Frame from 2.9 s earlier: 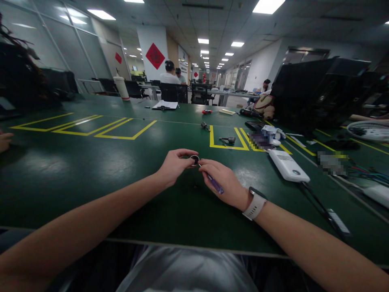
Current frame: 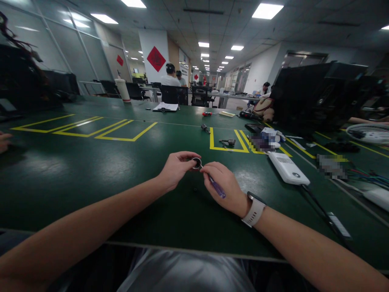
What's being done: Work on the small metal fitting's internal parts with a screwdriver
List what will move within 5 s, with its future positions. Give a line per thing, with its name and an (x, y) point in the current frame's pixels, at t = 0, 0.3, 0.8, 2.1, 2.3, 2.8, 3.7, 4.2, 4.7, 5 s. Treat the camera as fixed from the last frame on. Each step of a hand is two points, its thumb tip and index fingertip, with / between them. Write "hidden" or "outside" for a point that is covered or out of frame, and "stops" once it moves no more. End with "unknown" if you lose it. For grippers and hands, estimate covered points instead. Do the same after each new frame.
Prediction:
small round metal fitting: (196, 164) (191, 155) (190, 147) (197, 165) (197, 165) (193, 164) stops
purple-handled screwdriver: (213, 182) (222, 171) (215, 176) (215, 180) (214, 181) (219, 172) (212, 173) stops
left hand: (201, 162)/(202, 158) (195, 159)/(193, 151) (188, 149)/(190, 145) (199, 164)/(203, 159) (199, 163)/(202, 160) (198, 172)/(199, 161) (198, 170)/(195, 169) stops
right hand: (206, 177)/(199, 174) (210, 172)/(206, 176) (207, 180)/(204, 184) (207, 176)/(200, 175) (206, 177)/(199, 175) (208, 170)/(204, 171) (204, 173)/(199, 173) (205, 169)/(202, 171) (209, 165)/(204, 166) (206, 168)/(202, 171)

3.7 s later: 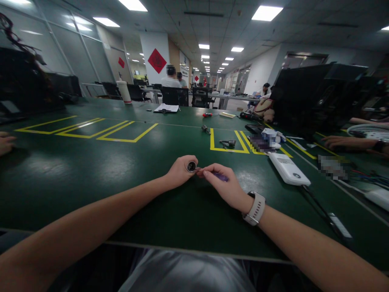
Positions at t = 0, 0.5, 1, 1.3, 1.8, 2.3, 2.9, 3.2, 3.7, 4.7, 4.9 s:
right hand: (204, 173)/(200, 174) (205, 170)/(202, 172) (209, 165)/(204, 167) (206, 169)/(202, 172) (208, 165)/(204, 168) (210, 166)/(207, 170) (206, 169)/(201, 172) (206, 169)/(202, 173) (207, 167)/(203, 171) (204, 172)/(198, 173) (206, 169)/(202, 173)

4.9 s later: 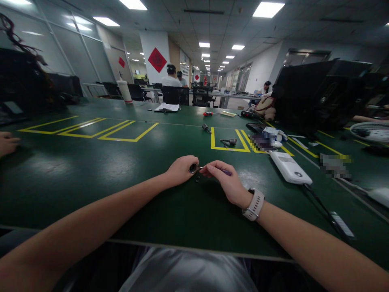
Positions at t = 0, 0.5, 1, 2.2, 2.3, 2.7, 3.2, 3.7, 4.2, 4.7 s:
small round metal fitting: (193, 168) (194, 169) (194, 170) (181, 150) (182, 151) (193, 159) stops
purple-handled screwdriver: (215, 170) (214, 169) (216, 168) (217, 171) (217, 171) (218, 173) (217, 175) (214, 177) (218, 171) (223, 167)
left hand: (195, 169)/(195, 170) (195, 169)/(195, 172) (195, 169)/(195, 173) (196, 154)/(186, 153) (197, 155)/(187, 154) (193, 162)/(198, 154) (195, 162)/(199, 154) stops
right hand: (207, 168)/(202, 172) (209, 163)/(205, 166) (206, 166)/(203, 170) (213, 163)/(211, 172) (211, 164)/(209, 173) (211, 168)/(211, 179) (209, 172)/(204, 174) (206, 175)/(202, 178) (210, 168)/(206, 172) (218, 160)/(214, 166)

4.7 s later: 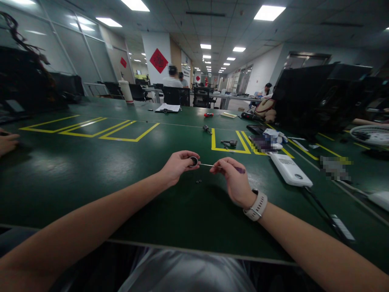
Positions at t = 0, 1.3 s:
purple-handled screwdriver: (224, 168) (213, 179)
right hand: (219, 161)/(215, 167) (206, 176)/(202, 178)

